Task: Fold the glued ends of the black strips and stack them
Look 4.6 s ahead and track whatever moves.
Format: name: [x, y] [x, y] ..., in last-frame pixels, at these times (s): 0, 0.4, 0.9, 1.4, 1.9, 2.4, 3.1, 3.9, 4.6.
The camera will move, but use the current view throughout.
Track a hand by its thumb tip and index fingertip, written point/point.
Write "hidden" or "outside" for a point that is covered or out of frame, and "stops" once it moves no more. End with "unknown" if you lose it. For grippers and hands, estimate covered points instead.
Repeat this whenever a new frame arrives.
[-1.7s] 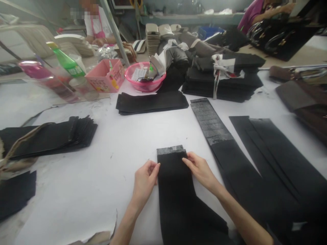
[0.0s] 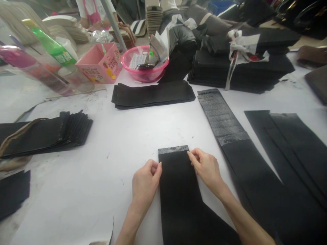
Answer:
left hand: [161, 164]/[159, 172] [162, 164]/[159, 172] [162, 163]/[159, 172] [161, 163]/[159, 172] [161, 164]/[159, 172] [161, 163]/[158, 172] [161, 164]/[158, 172] [161, 164]/[158, 172] [167, 167]/[174, 153]

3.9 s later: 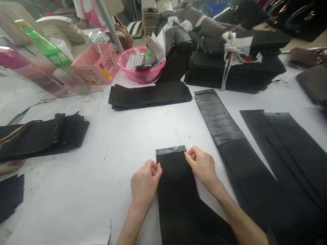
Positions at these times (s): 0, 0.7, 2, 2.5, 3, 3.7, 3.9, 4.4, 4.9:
black strip: [181, 218] [183, 218] [184, 227] [185, 226] [184, 228] stops
left hand: [158, 165]/[156, 172] [164, 167]/[171, 154] [163, 161]/[166, 159] [162, 158]/[166, 148] [163, 159]/[167, 153] [165, 161]/[169, 152] [166, 162]/[169, 153] [167, 162]/[173, 153] [168, 161]/[174, 152]
right hand: [186, 153]/[189, 158] [186, 153]/[190, 156] [177, 152]/[175, 148] [175, 151]/[174, 150] [176, 151]/[171, 151] [178, 153]/[172, 153] [178, 153]/[171, 152] [183, 152]/[175, 152] [183, 154]/[175, 153]

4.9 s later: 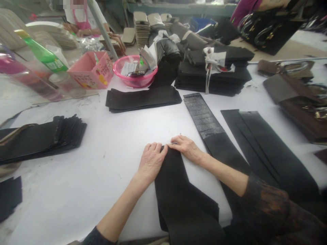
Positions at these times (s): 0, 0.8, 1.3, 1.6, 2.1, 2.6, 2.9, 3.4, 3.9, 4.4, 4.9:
black strip with glued end: [192, 198] [192, 199] [192, 198] [192, 198] [192, 199] [190, 196] [189, 194] [188, 192] [189, 191] [190, 194] [192, 199]
left hand: [163, 154]/[167, 146] [163, 153]/[170, 145] [164, 153]/[172, 145] [163, 153]/[171, 145] [155, 152]/[157, 148] [152, 153]/[155, 149] [151, 154]/[155, 146] [152, 154]/[155, 148] [151, 154]/[155, 148] [150, 154]/[153, 153] [148, 154]/[153, 152]
right hand: [175, 147]/[168, 146] [178, 146]/[171, 146] [180, 146]/[173, 146] [181, 146]/[174, 145] [164, 150]/[159, 147] [166, 150]/[157, 147] [165, 149]/[156, 146] [164, 150]/[156, 146] [168, 149]/[163, 145] [177, 144]/[171, 143] [165, 150]/[166, 146]

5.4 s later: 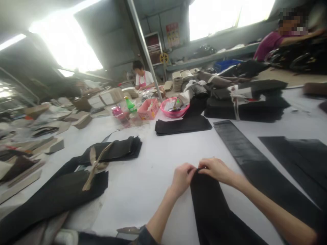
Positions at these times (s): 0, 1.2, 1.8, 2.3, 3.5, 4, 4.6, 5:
black strip: [217, 225] [203, 215] [211, 227] [209, 220] [206, 219] [208, 218] [212, 218] [209, 213]
black strip with glued end: [229, 221] [217, 214] [219, 217] [218, 215] [212, 209] [215, 208] [218, 212] [216, 208]
left hand: [196, 170]/[198, 172] [175, 178]/[178, 182] [178, 181]/[180, 183] [178, 185]/[183, 186] [170, 185]/[174, 188] [166, 183]/[171, 172] [183, 177]/[185, 180] [183, 179]/[185, 182]
right hand: [201, 170]/[201, 171] [235, 164]/[230, 166] [193, 173]/[191, 175] [196, 174]/[197, 180] [188, 174]/[190, 177] [192, 169]/[190, 172] [190, 172]/[190, 176] [191, 172]/[192, 176]

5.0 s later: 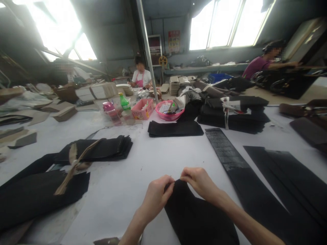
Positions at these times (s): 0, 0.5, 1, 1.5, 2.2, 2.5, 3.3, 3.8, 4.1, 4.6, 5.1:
black strip: [198, 220] [181, 189] [176, 174] [169, 176] [167, 179] [166, 177] [167, 169] [172, 124] [170, 130] [176, 130] [176, 130]
black strip with glued end: [204, 214] [183, 189] [178, 176] [171, 178] [169, 180] [167, 178] [168, 169] [172, 125] [171, 131] [176, 131] [176, 131]
black strip with glued end: [255, 199] [255, 199] [255, 199] [255, 199] [255, 199] [255, 199] [255, 199] [255, 199] [255, 199] [255, 199] [275, 224]
left hand: [173, 184]/[175, 187] [153, 163]/[153, 163] [143, 153]/[140, 151] [135, 157]/[133, 158] [134, 163]/[132, 167] [132, 165]/[131, 169] [134, 161]/[136, 161] [150, 123]/[147, 123] [148, 130]/[145, 130] [164, 151]/[161, 149] [201, 186]/[204, 187]
right hand: [182, 177]/[183, 181] [195, 207]/[192, 200] [211, 179]/[213, 183] [202, 177]/[201, 179] [196, 175]/[199, 173] [198, 177]/[202, 176] [201, 165]/[202, 168] [196, 119]/[197, 121] [195, 155]/[192, 148] [253, 212]/[255, 200] [259, 214]/[258, 204]

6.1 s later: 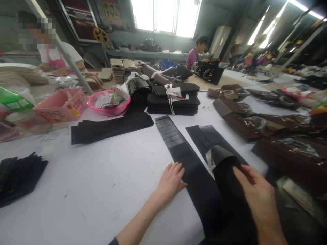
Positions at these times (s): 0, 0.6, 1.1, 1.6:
black strip with glued end: [232, 184] [162, 213] [154, 216] [154, 215]
left hand: [187, 185]/[187, 170] [135, 188]/[137, 180] [127, 190]/[124, 178] [115, 215]/[125, 192]
right hand: [233, 168]/[234, 167] [143, 219]/[141, 218] [165, 205]/[169, 191] [164, 202]/[170, 206]

